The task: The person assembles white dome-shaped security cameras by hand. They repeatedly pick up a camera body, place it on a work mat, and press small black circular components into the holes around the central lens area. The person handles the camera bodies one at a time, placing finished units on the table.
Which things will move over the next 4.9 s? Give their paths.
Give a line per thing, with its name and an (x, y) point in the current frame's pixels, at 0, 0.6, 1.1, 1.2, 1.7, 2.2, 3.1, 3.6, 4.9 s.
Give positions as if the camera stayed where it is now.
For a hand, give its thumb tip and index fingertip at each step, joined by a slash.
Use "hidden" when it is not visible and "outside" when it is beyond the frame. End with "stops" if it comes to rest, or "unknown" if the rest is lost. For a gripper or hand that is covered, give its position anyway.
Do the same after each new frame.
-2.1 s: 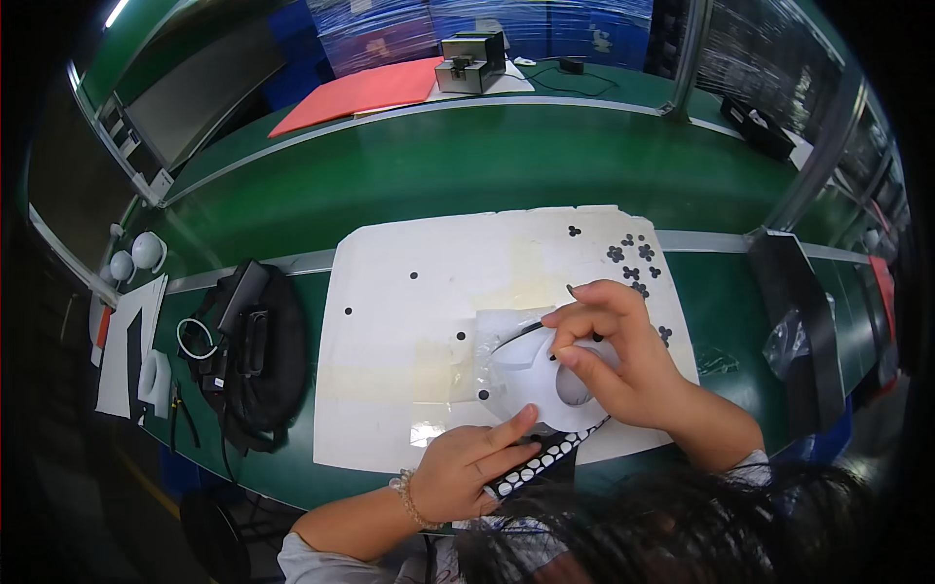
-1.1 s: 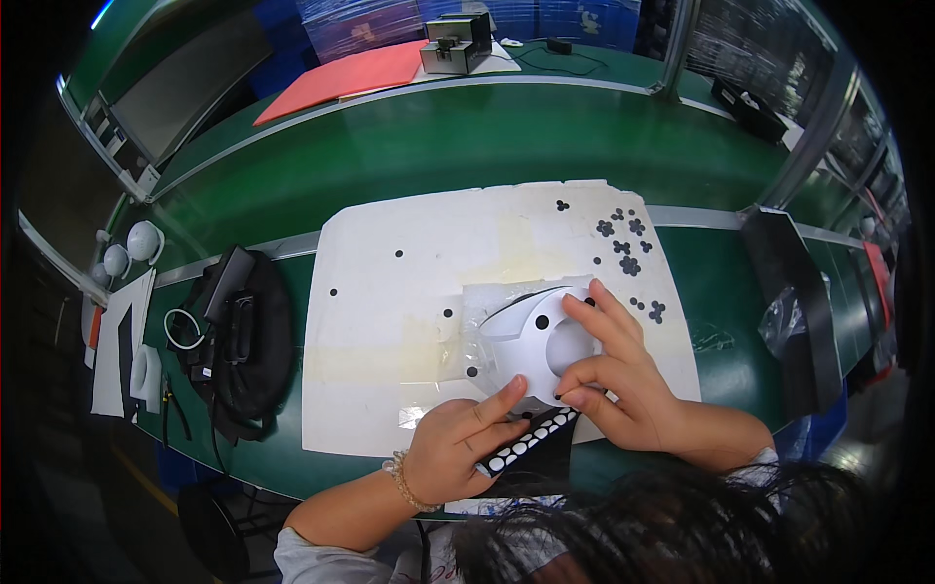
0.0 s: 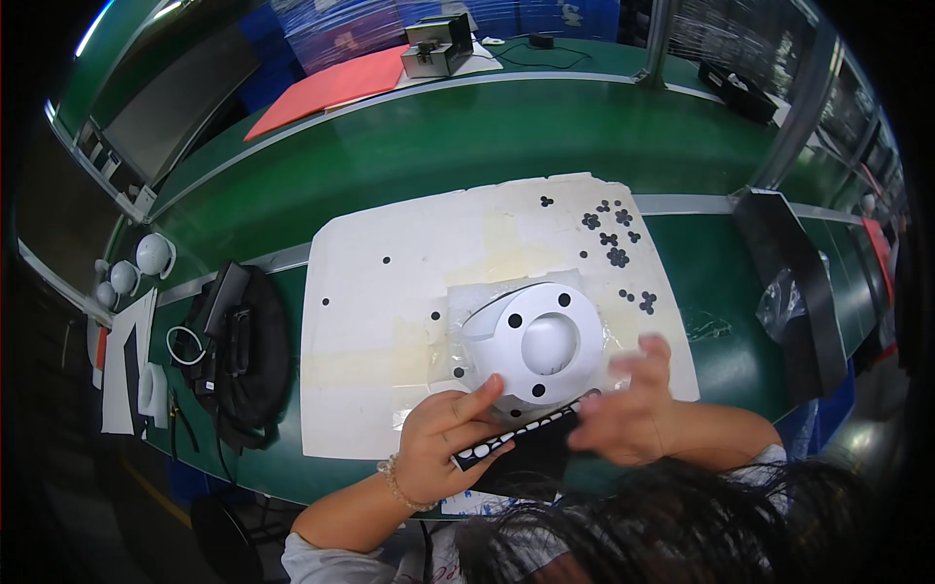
white dome camera: (532, 342) (532, 342) (532, 342) (532, 342) (594, 220) (646, 143) (762, 155) stops
black sheet of adhesive pads: (526, 448) (531, 441) (531, 441) (531, 441) (534, 443) (519, 432) (504, 423) stops
left hand: (501, 446)/(499, 429) (499, 442)/(503, 425) (499, 442)/(496, 429) (499, 442)/(496, 429) (507, 456)/(507, 433) (502, 427)/(499, 407) (460, 396)/(457, 377) (460, 400)/(461, 384) (490, 402)/(499, 377)
right hand: (583, 429)/(580, 427) (594, 372)/(589, 363) (594, 373)/(595, 360) (603, 359)/(612, 325) (644, 229)/(628, 205) (639, 185)/(638, 178) (551, 379)/(546, 363) (554, 380)/(549, 365) (559, 378)/(557, 364)

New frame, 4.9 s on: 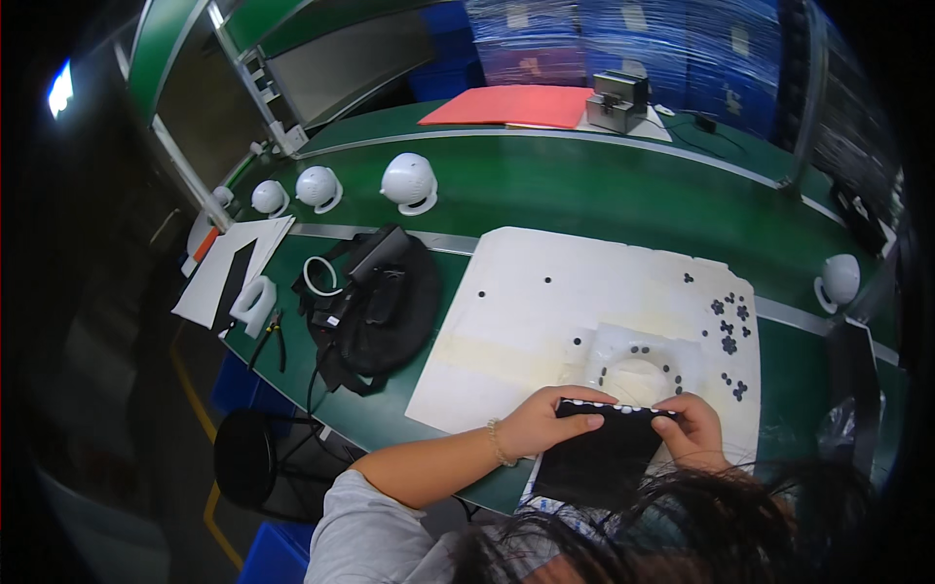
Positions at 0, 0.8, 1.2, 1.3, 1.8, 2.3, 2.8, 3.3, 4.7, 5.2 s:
white dome camera: (409, 182) (409, 182) (409, 182) (409, 182) (464, 186) (555, 208) (650, 378) (655, 376) (636, 374) (639, 396)
black sheet of adhesive pads: (599, 450) (595, 451) (589, 454) (592, 460) (601, 456) (610, 452) (592, 465) (594, 460) (611, 463) (608, 475)
left hand: (600, 421)/(612, 405) (590, 418)/(600, 412) (588, 423)/(598, 415) (591, 427)/(605, 415) (585, 450)/(616, 439) (588, 445)/(614, 432) (576, 440)/(592, 421) (573, 436)/(579, 418) (588, 449)/(594, 433) (577, 467)/(592, 451)
right hand: (655, 422)/(657, 411) (649, 425)/(648, 414) (659, 422)/(652, 402) (666, 391)/(655, 366) (449, 247)/(465, 231) (577, 190)/(580, 190) (680, 367)/(684, 351) (666, 454)/(668, 444) (677, 394)/(706, 328) (702, 382)/(741, 313)

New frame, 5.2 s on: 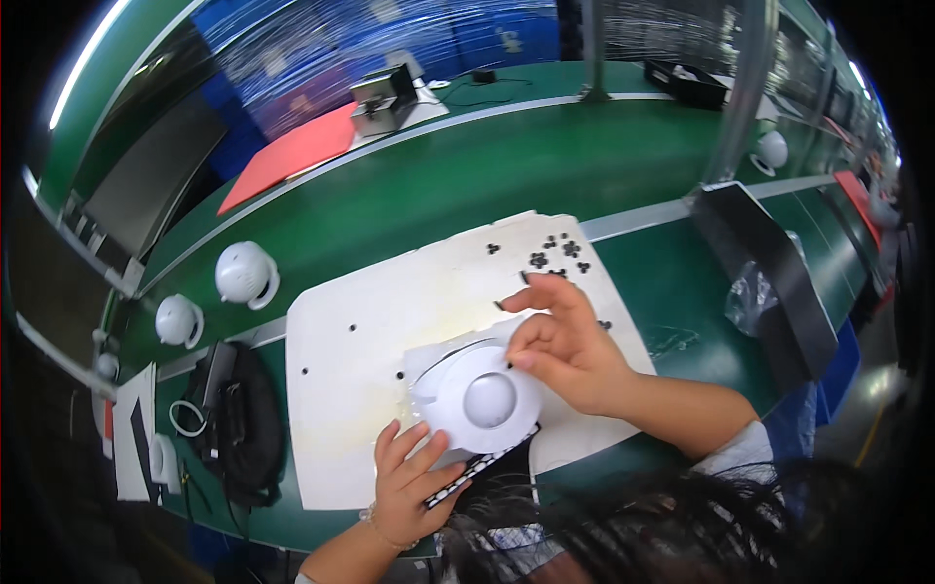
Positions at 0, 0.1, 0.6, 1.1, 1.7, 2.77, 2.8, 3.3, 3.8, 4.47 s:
black sheet of adhesive pads: (494, 479) (492, 482) (495, 482) (493, 485) (488, 490) (481, 500) (481, 500) (470, 515) (488, 499) (461, 510)
left hand: (461, 485)/(459, 468) (464, 484)/(462, 469) (468, 487)/(466, 470) (466, 488)/(468, 471) (464, 491)/(466, 473) (471, 488)/(461, 479) (471, 488)/(459, 480) (468, 500)/(439, 497) (468, 496)/(452, 481) (439, 503)/(424, 489)
right hand: (522, 362)/(526, 273) (522, 365)/(524, 274) (518, 362)/(515, 287) (509, 365)/(506, 293) (474, 380)/(448, 328) (509, 456)/(511, 440) (512, 460)/(515, 441) (495, 486)/(478, 481) (527, 421)/(522, 413) (504, 443)/(497, 430)

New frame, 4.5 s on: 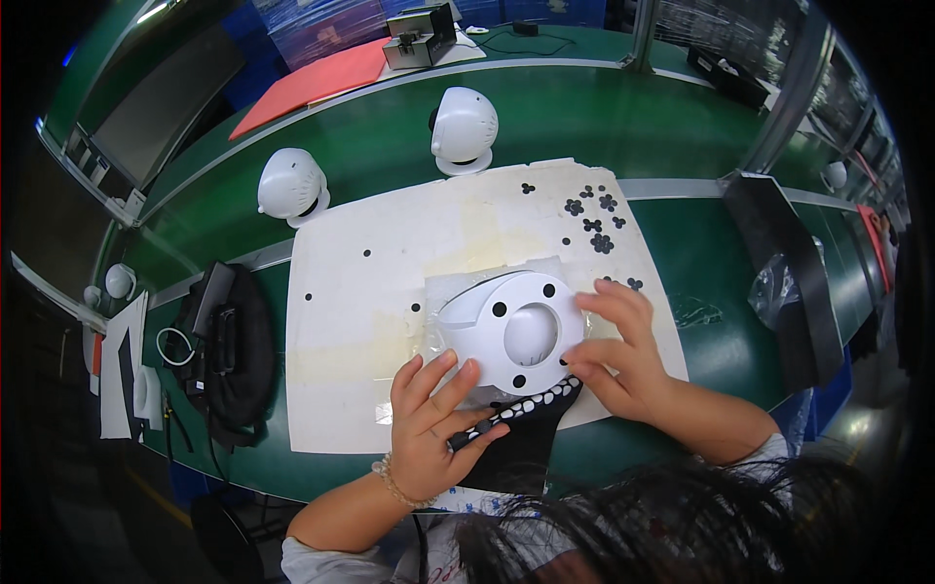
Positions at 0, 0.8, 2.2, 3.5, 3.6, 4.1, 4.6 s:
white dome camera: (511, 331) (639, 127) (733, 126) stops
white dome camera: (463, 128) (463, 128) (463, 128) (463, 128) (463, 128) (494, 334) (488, 330)
black sheet of adhesive pads: (520, 438) (520, 423) (503, 436) (483, 474) (493, 428) (515, 419) (515, 421)
left hand: (497, 430)/(484, 414) (504, 433)/(491, 405) (479, 428)/(476, 412) (467, 440)/(470, 420) (474, 441)/(475, 421) (486, 428)/(482, 412) (485, 431)/(484, 414)
right hand: (578, 367)/(574, 353) (628, 171)/(631, 165) (581, 306)/(581, 252) (475, 468)/(449, 459) (504, 476)/(474, 481) (553, 287)/(551, 199) (552, 288)/(564, 204)

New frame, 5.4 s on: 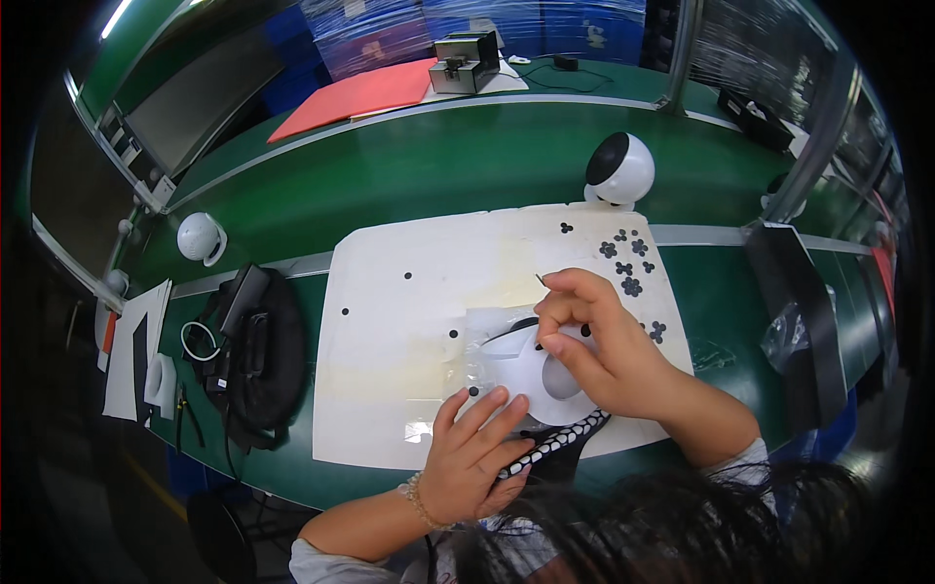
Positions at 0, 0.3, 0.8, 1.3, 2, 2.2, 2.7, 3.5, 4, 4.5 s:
white dome camera: (538, 372) (538, 372) (538, 372) (538, 372) (538, 372) (538, 372) (538, 372) (584, 185) (717, 160) (717, 160)
white dome camera: (619, 169) (619, 169) (619, 169) (619, 169) (619, 169) (619, 169) (619, 169) (619, 169) (754, 184) (676, 236)
black sheet of adhesive pads: (555, 453) (554, 454) (553, 455) (545, 463) (542, 471) (552, 457) (557, 452) (541, 464) (537, 448) (549, 455)
right hand: (554, 343)/(548, 279) (555, 348)/(548, 287) (583, 396)/(578, 382) (563, 412)/(564, 408) (558, 447)/(557, 441) (597, 408)/(597, 400) (599, 397)/(600, 388) (591, 221)/(591, 201) (710, 197)/(725, 202) (692, 224)/(688, 200)

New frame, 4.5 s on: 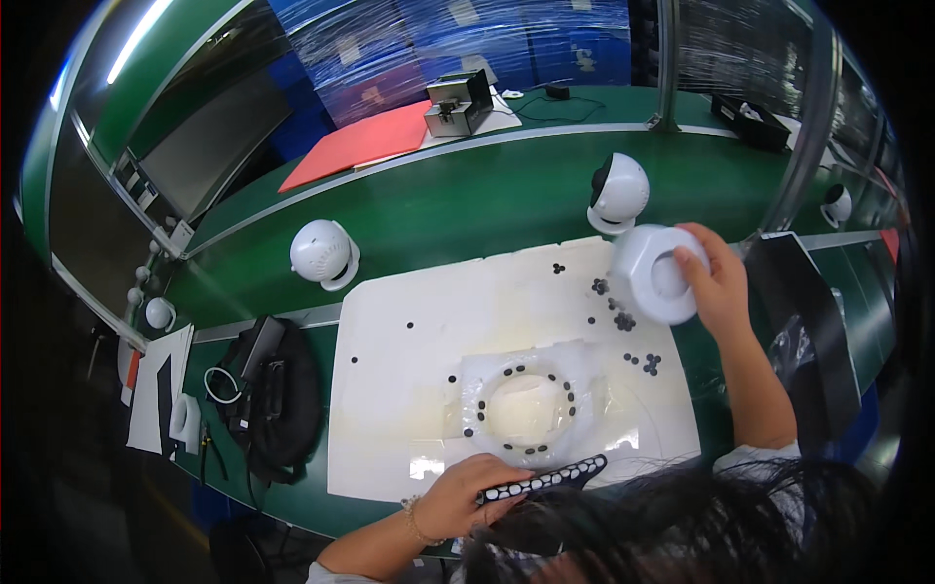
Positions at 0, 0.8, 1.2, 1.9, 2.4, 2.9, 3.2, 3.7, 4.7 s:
white dome camera: (657, 273) (526, 406) stops
black sheet of adhesive pads: (544, 488) (516, 490) (515, 484) (501, 496) (524, 483) (527, 491) (526, 492) (523, 493) (511, 495)
left hand: (517, 501)/(528, 468) (491, 490)/(490, 474) (482, 484)/(480, 469) (491, 488)/(487, 475) (494, 487)/(496, 468) (486, 506)/(494, 485) (490, 505)/(497, 482) (487, 512)/(499, 477) (497, 488)/(496, 473)
right hand: (682, 253)/(678, 228) (559, 480)/(550, 450) (592, 466)/(583, 455) (551, 509)/(513, 515) (584, 382)/(584, 303) (578, 388)/(580, 305) (578, 390)/(553, 357) (527, 392)/(509, 337) (525, 453)/(527, 446)

